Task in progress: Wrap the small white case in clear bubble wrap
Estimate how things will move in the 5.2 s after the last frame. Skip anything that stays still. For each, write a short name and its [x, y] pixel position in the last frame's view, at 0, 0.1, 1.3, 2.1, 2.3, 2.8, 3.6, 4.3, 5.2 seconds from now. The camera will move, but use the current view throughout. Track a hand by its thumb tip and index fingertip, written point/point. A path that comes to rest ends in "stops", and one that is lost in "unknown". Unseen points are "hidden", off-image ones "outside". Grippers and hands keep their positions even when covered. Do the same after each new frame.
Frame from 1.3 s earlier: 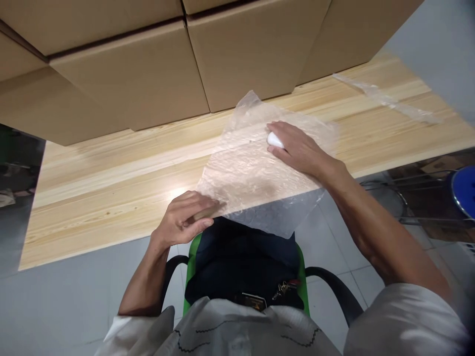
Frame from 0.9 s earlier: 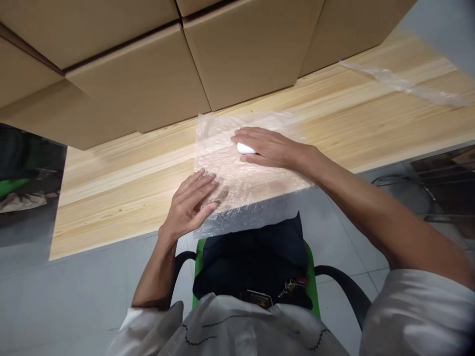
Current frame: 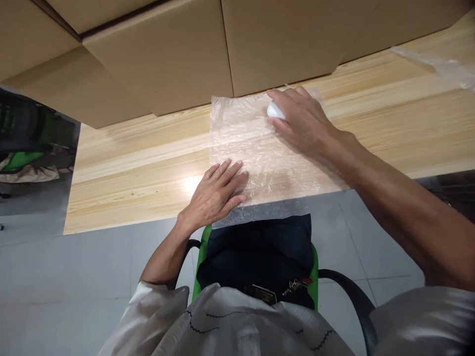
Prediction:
small white oval case: [276, 112] [271, 134] [268, 151] [271, 162] [273, 170] stops
clear bubble wrap sheet: [267, 158] [263, 159] [274, 147] [274, 147] [274, 147] [276, 147] [273, 146] [278, 148] [271, 144]
left hand: [245, 198]/[249, 175] [244, 195]/[248, 173] [238, 187]/[240, 164] [273, 177]/[269, 156] [275, 186]/[273, 164] [227, 199]/[234, 172] [217, 194]/[224, 184] [216, 193]/[224, 184] [226, 232]/[222, 174]
right hand: [263, 121]/[257, 101] [260, 142]/[251, 118] [325, 164]/[308, 157] [321, 160]/[307, 151] [322, 160]/[308, 153] [346, 176]/[335, 166] [331, 186]/[326, 171] [334, 183]/[321, 178] unknown

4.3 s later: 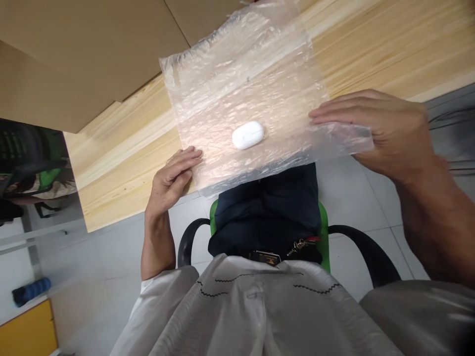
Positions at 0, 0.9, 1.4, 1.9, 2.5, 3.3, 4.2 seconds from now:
small white oval case: [248, 135] [248, 135] [248, 135] [248, 135] [248, 135] [253, 123] [248, 127]
clear bubble wrap sheet: [248, 104] [245, 101] [245, 100] [243, 98] [246, 91] [242, 89] [233, 98]
left hand: [194, 173]/[204, 162] [216, 208]/[199, 152] [198, 161]/[202, 161] [188, 131]/[189, 152] [189, 136]/[193, 133] [260, 138]/[261, 105] [271, 148]/[256, 109]

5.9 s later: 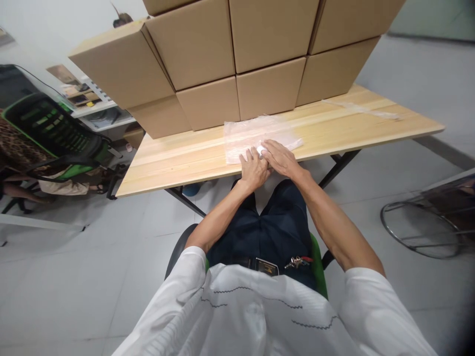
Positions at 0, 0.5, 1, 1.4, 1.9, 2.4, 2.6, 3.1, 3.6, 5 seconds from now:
left hand: [269, 169]/[263, 152] [263, 175]/[262, 156] [251, 177]/[241, 159] [258, 167]/[254, 149] [262, 163]/[258, 147] [262, 163]/[258, 147] [261, 161]/[258, 147] [258, 161]/[258, 149] [257, 158]/[258, 152] [260, 157]/[258, 153]

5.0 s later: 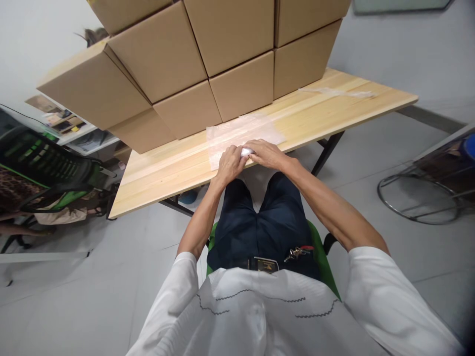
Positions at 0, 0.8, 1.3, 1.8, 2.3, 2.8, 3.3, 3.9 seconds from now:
left hand: [247, 156]/[245, 152] [242, 152]/[240, 152] [240, 144]/[237, 149] [239, 142]/[236, 147] [238, 143]/[236, 145] [237, 143]/[237, 146] [214, 151]/[217, 148] [243, 148]/[243, 140]
right hand: [250, 157]/[239, 150] [251, 150]/[251, 148] [255, 142]/[256, 144] [264, 135]/[267, 138] [272, 131]/[274, 132] [242, 155]/[235, 145] [245, 152]/[235, 146] [243, 153]/[236, 149]

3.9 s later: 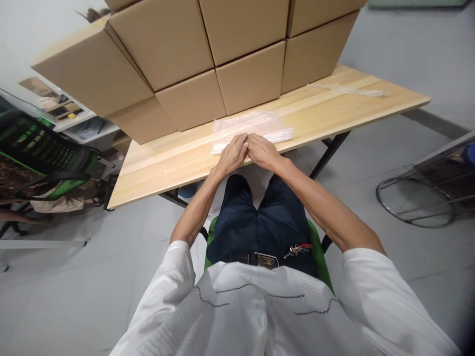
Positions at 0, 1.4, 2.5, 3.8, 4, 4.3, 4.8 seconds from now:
small white oval case: hidden [252, 143] [250, 142] [242, 144] [243, 146] [242, 147] [248, 148]
left hand: [248, 143]/[248, 134] [247, 150]/[251, 145] [245, 139]/[242, 148] [233, 146]/[235, 147] [226, 149]/[228, 146] [218, 151]/[224, 147] [242, 150]/[247, 141]
right hand: [247, 148]/[240, 143] [257, 148]/[250, 142] [264, 136]/[264, 138] [248, 149]/[238, 142] [249, 149]/[238, 142] [249, 150]/[239, 143] [248, 152]/[243, 146]

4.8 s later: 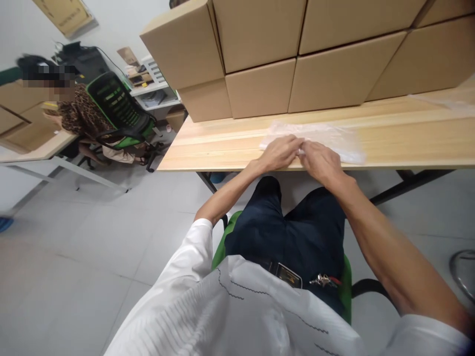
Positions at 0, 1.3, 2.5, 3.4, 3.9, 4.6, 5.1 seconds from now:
small white oval case: [301, 150] [307, 146] [305, 142] [304, 144] [306, 145] [309, 145] [311, 146]
left hand: [294, 151]/[302, 143] [297, 150]/[298, 150] [294, 136]/[288, 145] [284, 136]/[282, 140] [264, 129]/[265, 129] [303, 152]/[309, 140] [300, 151]/[308, 141]

